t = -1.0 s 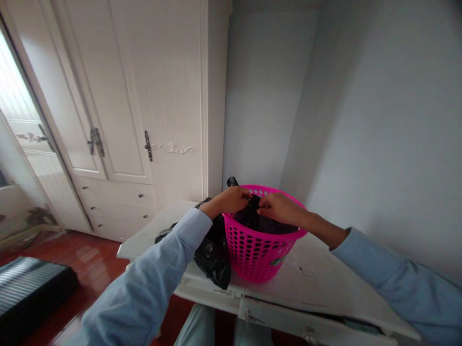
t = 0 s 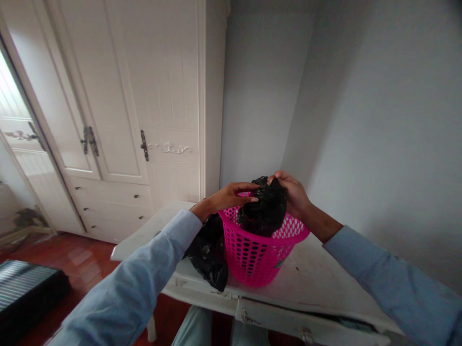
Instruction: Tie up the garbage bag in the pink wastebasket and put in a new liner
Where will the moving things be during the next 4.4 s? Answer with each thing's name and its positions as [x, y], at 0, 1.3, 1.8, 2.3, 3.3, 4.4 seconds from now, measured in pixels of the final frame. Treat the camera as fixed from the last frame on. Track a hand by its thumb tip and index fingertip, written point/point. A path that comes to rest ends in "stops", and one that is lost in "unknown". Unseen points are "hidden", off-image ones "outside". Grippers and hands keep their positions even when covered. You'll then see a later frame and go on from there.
black garbage bag with trash: [263, 207] [263, 206] [259, 205] [257, 218] [260, 239] [271, 236]
left hand: [258, 202]/[262, 190] [240, 199]/[239, 188] [195, 197]/[190, 199] [157, 305]/[102, 267] [240, 296]/[250, 290] [237, 254]/[248, 258]
right hand: [271, 182]/[276, 178] [293, 201]/[286, 186] [308, 202]/[308, 186] [327, 235]/[308, 212] [333, 255]/[313, 252] [302, 192]/[300, 196]

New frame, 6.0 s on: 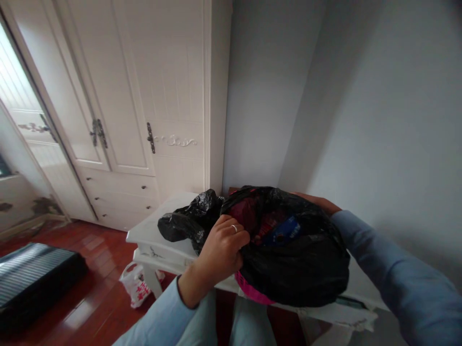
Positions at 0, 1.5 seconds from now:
black garbage bag with trash: [284, 244] [279, 214]
pink perforated wastebasket: [256, 286] [268, 249]
left hand: [236, 246]/[242, 253] [243, 197]/[235, 189]

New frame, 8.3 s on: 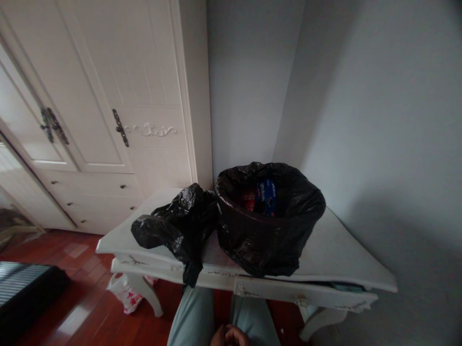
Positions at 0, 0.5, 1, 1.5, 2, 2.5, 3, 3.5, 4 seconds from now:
black garbage bag with trash: [268, 217] [268, 217] [268, 217] [271, 214] [269, 216] [269, 205] [264, 196] [259, 189] [258, 193]

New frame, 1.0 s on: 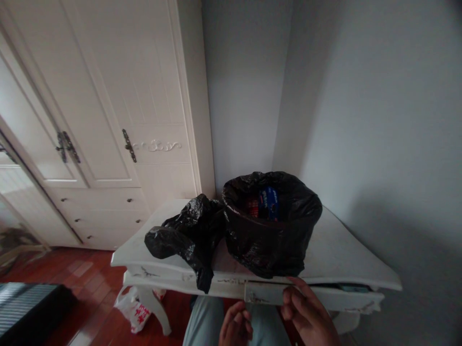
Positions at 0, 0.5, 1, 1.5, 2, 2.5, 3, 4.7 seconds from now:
black garbage bag with trash: [271, 222] [275, 219] [273, 221] [272, 210] [267, 202] [262, 196] [261, 199] [263, 199]
left hand: [239, 306]/[241, 298] [226, 263]/[232, 249] [235, 244]/[245, 250] [216, 230]/[224, 235] [238, 207]/[226, 206] [211, 196]/[211, 200] [216, 190]/[214, 187] [223, 177]/[221, 174]
right hand: [295, 293]/[288, 280] [330, 289]/[325, 294] [323, 314]/[295, 279] [344, 222]/[333, 218] [308, 196]/[310, 189] [308, 186]/[309, 187] [295, 190]/[296, 190] [290, 176]/[289, 174]

